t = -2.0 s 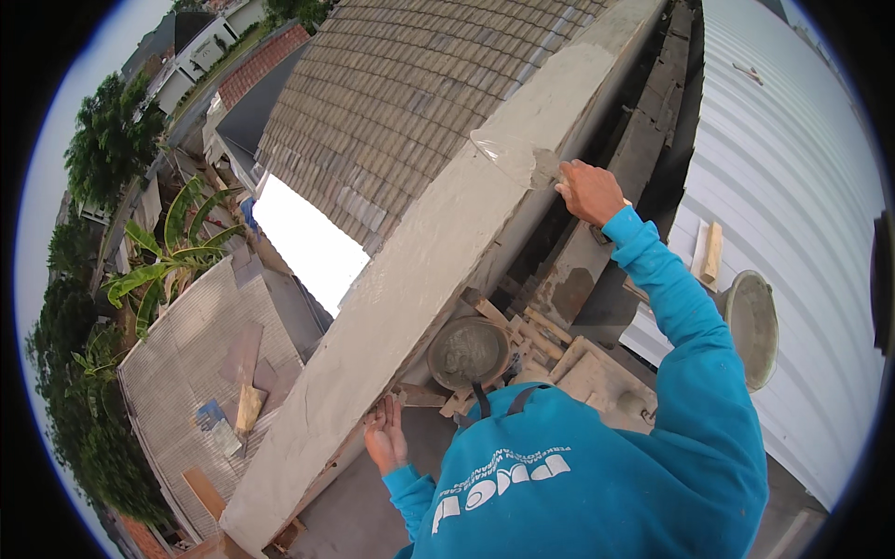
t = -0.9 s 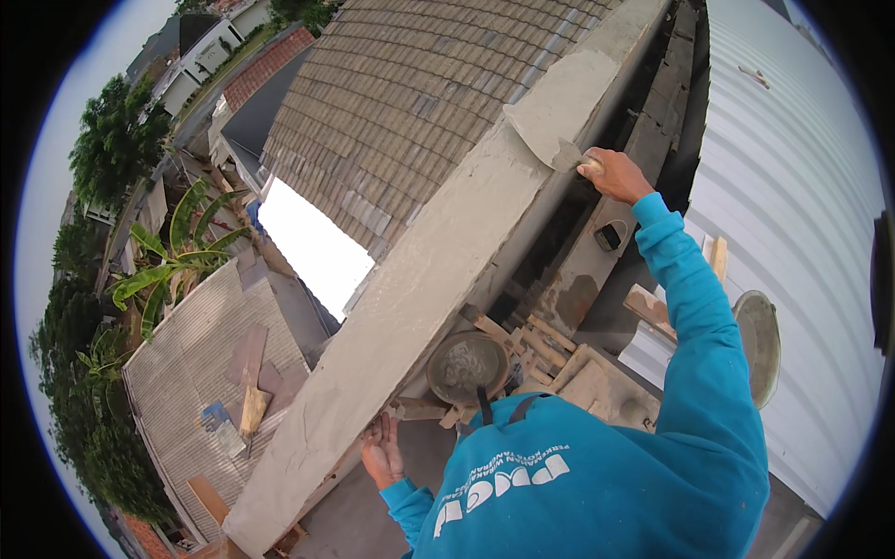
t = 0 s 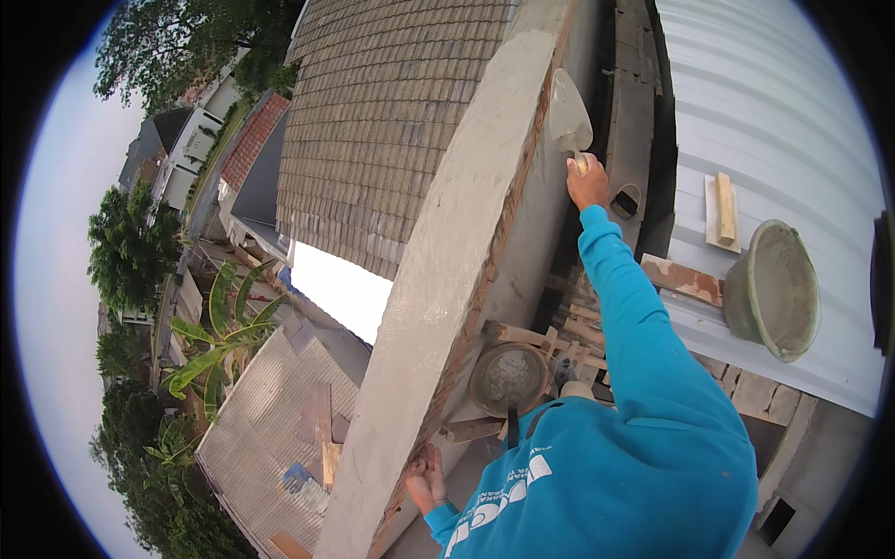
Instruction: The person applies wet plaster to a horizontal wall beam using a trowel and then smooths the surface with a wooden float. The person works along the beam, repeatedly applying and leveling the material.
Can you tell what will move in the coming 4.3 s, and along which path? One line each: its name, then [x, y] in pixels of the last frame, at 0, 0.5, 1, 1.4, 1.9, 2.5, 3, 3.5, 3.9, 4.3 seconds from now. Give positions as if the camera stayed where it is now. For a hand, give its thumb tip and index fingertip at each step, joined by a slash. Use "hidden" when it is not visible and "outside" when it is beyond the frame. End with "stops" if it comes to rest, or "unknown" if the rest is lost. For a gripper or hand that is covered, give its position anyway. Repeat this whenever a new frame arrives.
pointed metal trowel with wooden handle: [572, 129] [556, 119] [542, 161] [529, 192] [494, 218] [595, 261] [549, 237] [506, 295] [470, 359] [453, 323]
left hand: [423, 463]/[415, 449] [422, 464]/[413, 450] [422, 459]/[413, 445] [428, 455]/[417, 440] [434, 456]/[420, 442] [435, 454]/[425, 440] [436, 451]/[427, 441] [434, 455]/[425, 443] [435, 456]/[427, 441] [438, 451]/[431, 438]
right hand: [569, 161]/[581, 155] [551, 147]/[564, 143] [537, 197]/[550, 188] [531, 232]/[545, 219] [525, 244]/[526, 226] [604, 298]/[612, 271] [551, 271]/[552, 267] [502, 336]/[503, 325] [474, 408]/[475, 393] [479, 361]/[481, 344]

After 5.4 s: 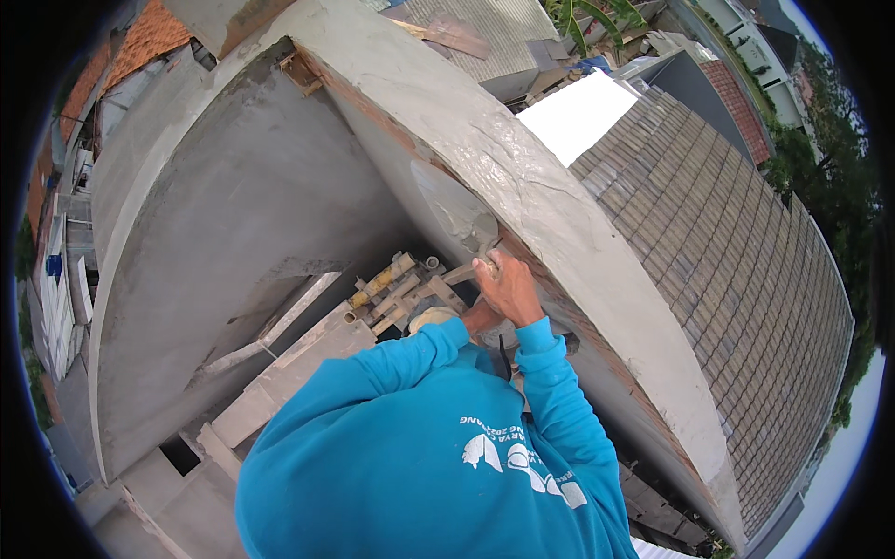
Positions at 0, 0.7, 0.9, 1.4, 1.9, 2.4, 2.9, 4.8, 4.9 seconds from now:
pointed metal trowel with wooden handle: [471, 226] [514, 277] [538, 301] [633, 362] [638, 379] [608, 334] [664, 366] [678, 440] [685, 448]
left hand: [512, 306]/[519, 289] [503, 304]/[510, 295] [494, 301]/[505, 287] [510, 293]/[512, 252] [513, 287]/[511, 255] [511, 284]/[514, 255] [506, 278]/[515, 253] stops
right hand: [477, 266]/[489, 261] [521, 318]/[525, 310] [544, 347]/[548, 341] [609, 405]/[619, 398] [596, 394]/[619, 398] [559, 357]/[584, 359] [618, 391]/[641, 392] [665, 464]/[669, 463] [673, 470]/[676, 470]

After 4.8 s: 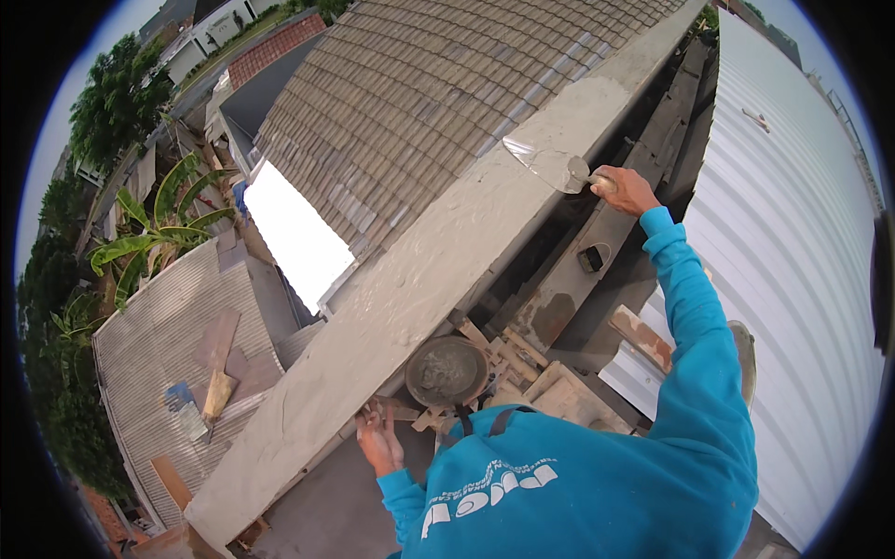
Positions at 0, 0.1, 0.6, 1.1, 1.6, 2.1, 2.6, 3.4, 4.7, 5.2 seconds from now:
pointed metal trowel with wooden handle: [564, 172] [579, 150] [592, 133] [466, 275] [422, 327] [478, 383] [468, 382] stops
rectangular float with wooden handle: [706, 277] [706, 277] [706, 277] [706, 277] [706, 277] [706, 277] [706, 277] [696, 286] [697, 235] [685, 220]
right hand: [593, 189]/[594, 177] [606, 165]/[607, 157] [608, 145]/[612, 154] [494, 298]/[503, 283] [470, 378]/[469, 352] [493, 411]/[501, 399] [483, 387]/[489, 375] [692, 297]/[702, 295] [701, 257]/[698, 245] [697, 245]/[688, 231]

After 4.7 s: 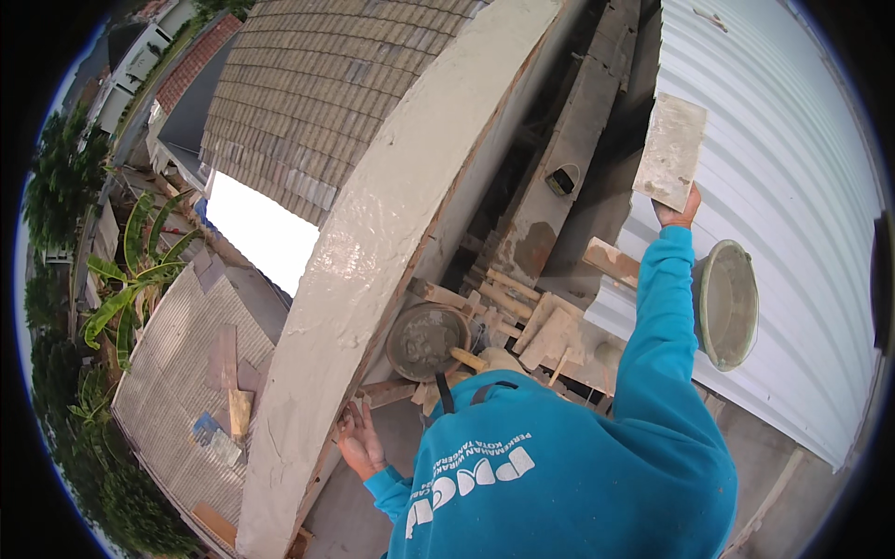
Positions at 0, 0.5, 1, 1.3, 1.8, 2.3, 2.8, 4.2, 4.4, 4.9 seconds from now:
rectangular float with wooden handle: [670, 151] [653, 137] [588, 51] [525, 16] [510, 31] [428, 129] [328, 316] [317, 402] [317, 402] [284, 452]
left hand: [351, 417]/[341, 410] [351, 417]/[341, 409] [357, 424]/[341, 406] [360, 426]/[346, 412] [366, 431]/[348, 417] [364, 419]/[350, 409] [363, 409]/[350, 396] [381, 405]/[365, 396] [388, 409]/[375, 398] [306, 419]/[275, 449]
right hand: [678, 175]/[672, 161] [671, 162]/[658, 147] [590, 60]/[598, 52] [538, 19]/[544, 2] [521, 33]/[521, 15] [451, 132]/[454, 103] [361, 316]/[348, 278] [397, 258]/[407, 231] [430, 211]/[445, 193] [426, 216]/[433, 219]

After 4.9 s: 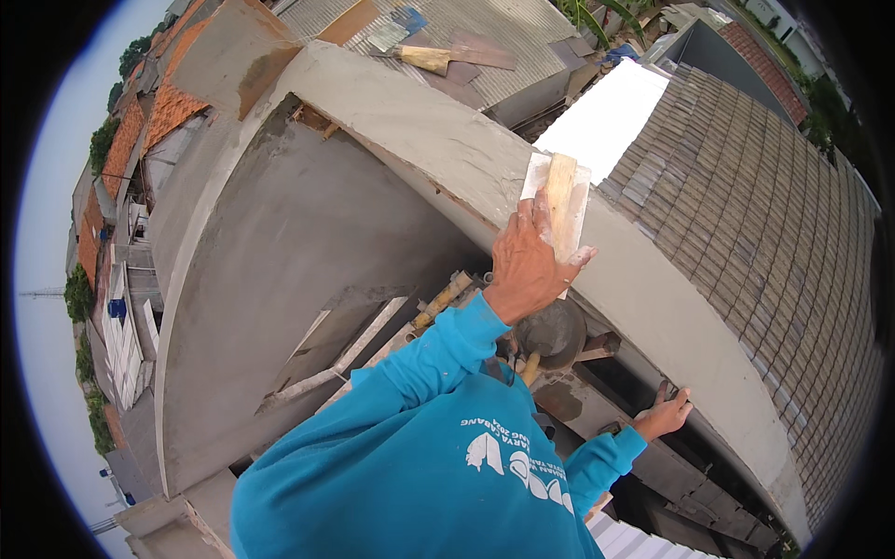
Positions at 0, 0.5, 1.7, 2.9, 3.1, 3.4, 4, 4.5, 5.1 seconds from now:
rectangular float with wooden handle: [554, 217] [502, 178] [646, 292] [471, 133] [367, 84] [289, 81] [287, 75] [296, 58] [308, 57]
left hand: [574, 248]/[541, 190] [507, 195]/[490, 159] [639, 302]/[626, 264] [472, 150]/[459, 122] [373, 89]/[354, 76] [292, 80]/[279, 85] [289, 74]/[279, 73] [292, 63]/[282, 54] [295, 65]/[292, 55]
right hand: [688, 390]/[681, 391] [695, 399]/[687, 393] [697, 402]/[690, 400] [696, 410]/[705, 392] [708, 410]/[712, 394] [710, 414]/[711, 396] [711, 418]/[711, 401] stops

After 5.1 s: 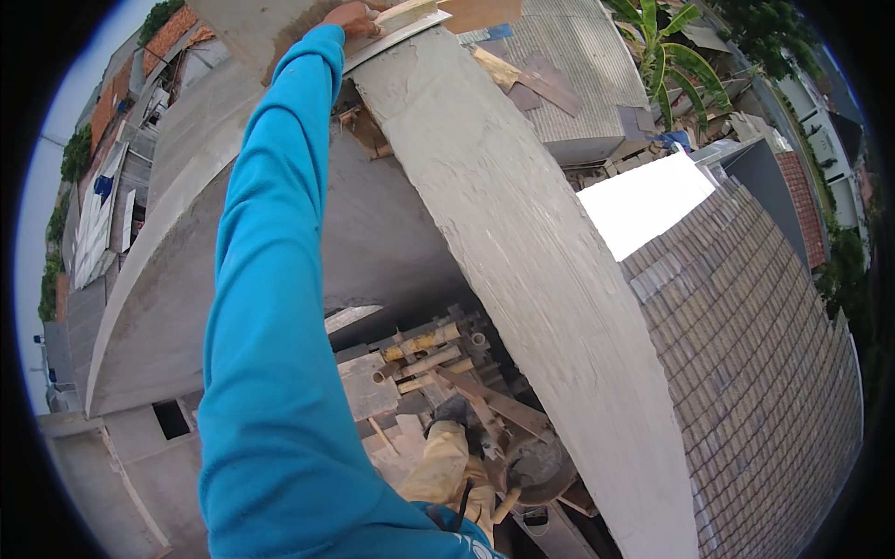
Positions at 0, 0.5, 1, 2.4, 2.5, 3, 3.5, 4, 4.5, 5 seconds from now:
rectangular float with wooden handle: [393, 28] [417, 70] [571, 256] [387, 38] [404, 44] [581, 280] [337, 59] [420, 40] [487, 60] [424, 66]
left hand: [372, 31]/[373, 16] [411, 74]/[391, 56] [560, 271]/[560, 223] [380, 45]/[371, 30] [395, 50]/[384, 35] [554, 284]/[575, 229] [335, 63]/[319, 58] [413, 41]/[398, 34] [482, 62]/[468, 37] [419, 68]/[407, 50]

